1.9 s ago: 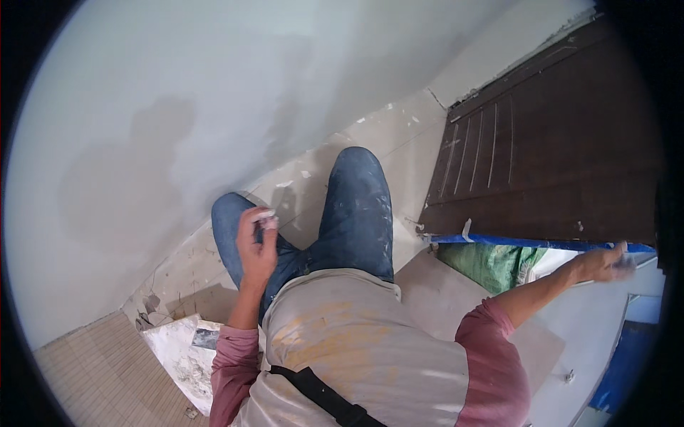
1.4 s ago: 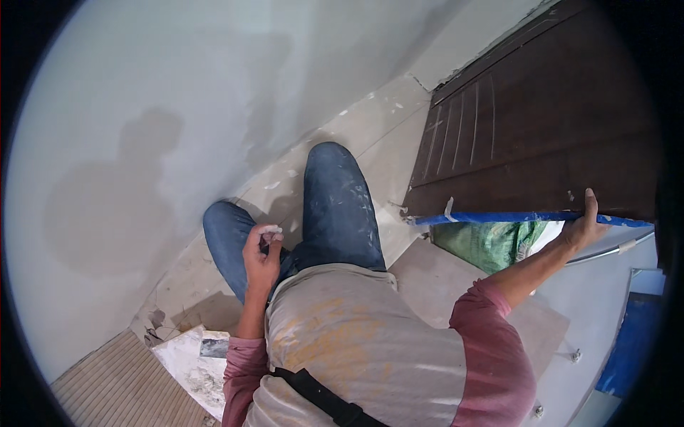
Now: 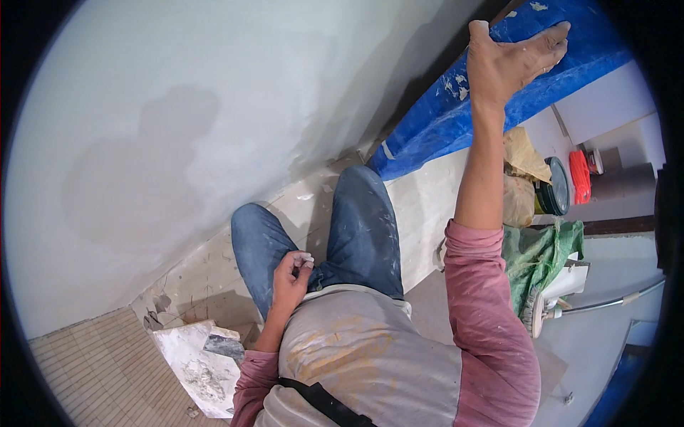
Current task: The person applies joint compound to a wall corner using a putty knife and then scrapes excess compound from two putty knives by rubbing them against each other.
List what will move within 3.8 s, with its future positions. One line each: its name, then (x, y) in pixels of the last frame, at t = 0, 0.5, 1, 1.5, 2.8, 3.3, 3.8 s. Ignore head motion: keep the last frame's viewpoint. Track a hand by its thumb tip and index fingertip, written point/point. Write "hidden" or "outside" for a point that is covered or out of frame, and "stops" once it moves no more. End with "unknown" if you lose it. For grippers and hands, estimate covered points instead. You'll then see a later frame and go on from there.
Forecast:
brown door with blue plastic cover: (481, 96) (483, 92) (485, 115) stops
white compound board on a small wooden stand: (201, 368) (201, 368) (201, 368) (201, 368) (201, 368) (210, 376) (213, 375)
left hand: (309, 261)/(307, 255) (307, 263)/(305, 256) (259, 309)/(253, 302) (274, 318)/(268, 309) (268, 370)/(263, 363) (251, 370)/(246, 365) (238, 339)/(233, 334)
right hand: (473, 21)/(563, 28) (476, 17)/(567, 29) (437, 95)/(514, 96) unknown

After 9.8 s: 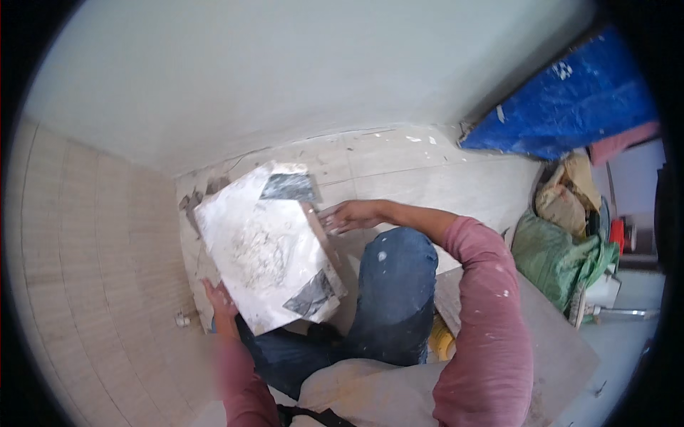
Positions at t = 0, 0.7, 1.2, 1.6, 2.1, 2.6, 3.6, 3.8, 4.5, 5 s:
white compound board on a small wooden stand: (262, 251) (274, 245) (385, 177) (472, 193) (482, 218) (484, 222) (484, 222) (484, 222) (486, 220) (477, 210)
wide steel putty knife: (289, 185) (289, 179) (424, 152) (507, 214) (519, 244) hidden hidden hidden hidden hidden
wide steel putty knife: (313, 298) (311, 301) (375, 263) (452, 262) (468, 268) (432, 224) stops
left hand: (204, 275)/(237, 265) (191, 263)/(226, 251) (280, 139)/(315, 158) (426, 134)/(436, 161) (475, 158)/(475, 180) (356, 186)/(352, 190) (270, 302)/(271, 274) (259, 304)/(259, 277) (234, 311)/(238, 296) (240, 299)/(252, 295)
right hand: (334, 220)/(324, 217) (329, 229)/(315, 215) (440, 214)/(430, 197) (503, 249)/(494, 237) (509, 268)/(499, 258) (525, 276)/(523, 275) (445, 309)/(431, 304) (435, 311)/(424, 305) (489, 274)/(479, 270) (450, 253)/(438, 250)

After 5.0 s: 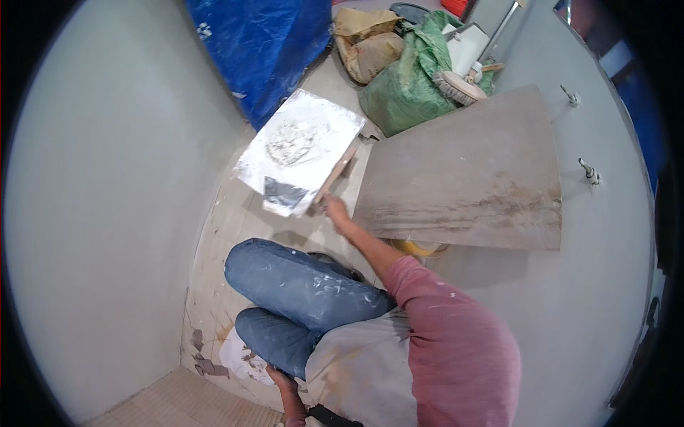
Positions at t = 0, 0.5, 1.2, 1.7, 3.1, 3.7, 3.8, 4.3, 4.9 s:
wide steel putty knife: hidden hidden (325, 133) hidden hidden (375, 183) (381, 183) (359, 184) (354, 195)
left hand: (268, 360)/(275, 351) (249, 352)/(252, 350) (236, 314)/(239, 322) (231, 348)/(232, 356) (201, 173)/(211, 176) (89, 223)/(78, 224) (90, 223)/(79, 220) stops
right hand: (324, 189)/(320, 196) (369, 171)/(368, 168) (344, 166)/(345, 155) (340, 133)/(344, 131) (357, 140)/(356, 143) (371, 181)/(370, 185) (376, 186)/(374, 188) (356, 189)/(353, 188) (353, 199)/(348, 198)

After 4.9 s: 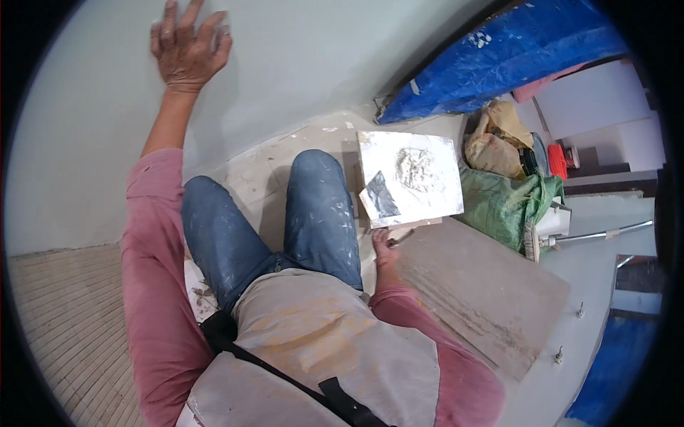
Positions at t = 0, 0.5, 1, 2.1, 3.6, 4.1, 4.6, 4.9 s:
wide steel putty knife: (400, 237) (379, 238) (374, 238) (474, 144) hidden hidden hidden hidden
left hand: (215, 29)/(215, 18) (213, 32)/(210, 19) (212, 33)/(212, 23) (196, 52)/(201, 41) (163, 75)/(157, 57) unknown
right hand: (395, 239)/(394, 236) (377, 237)/(377, 234) (382, 235)/(377, 226) (475, 154)/(490, 153) unknown

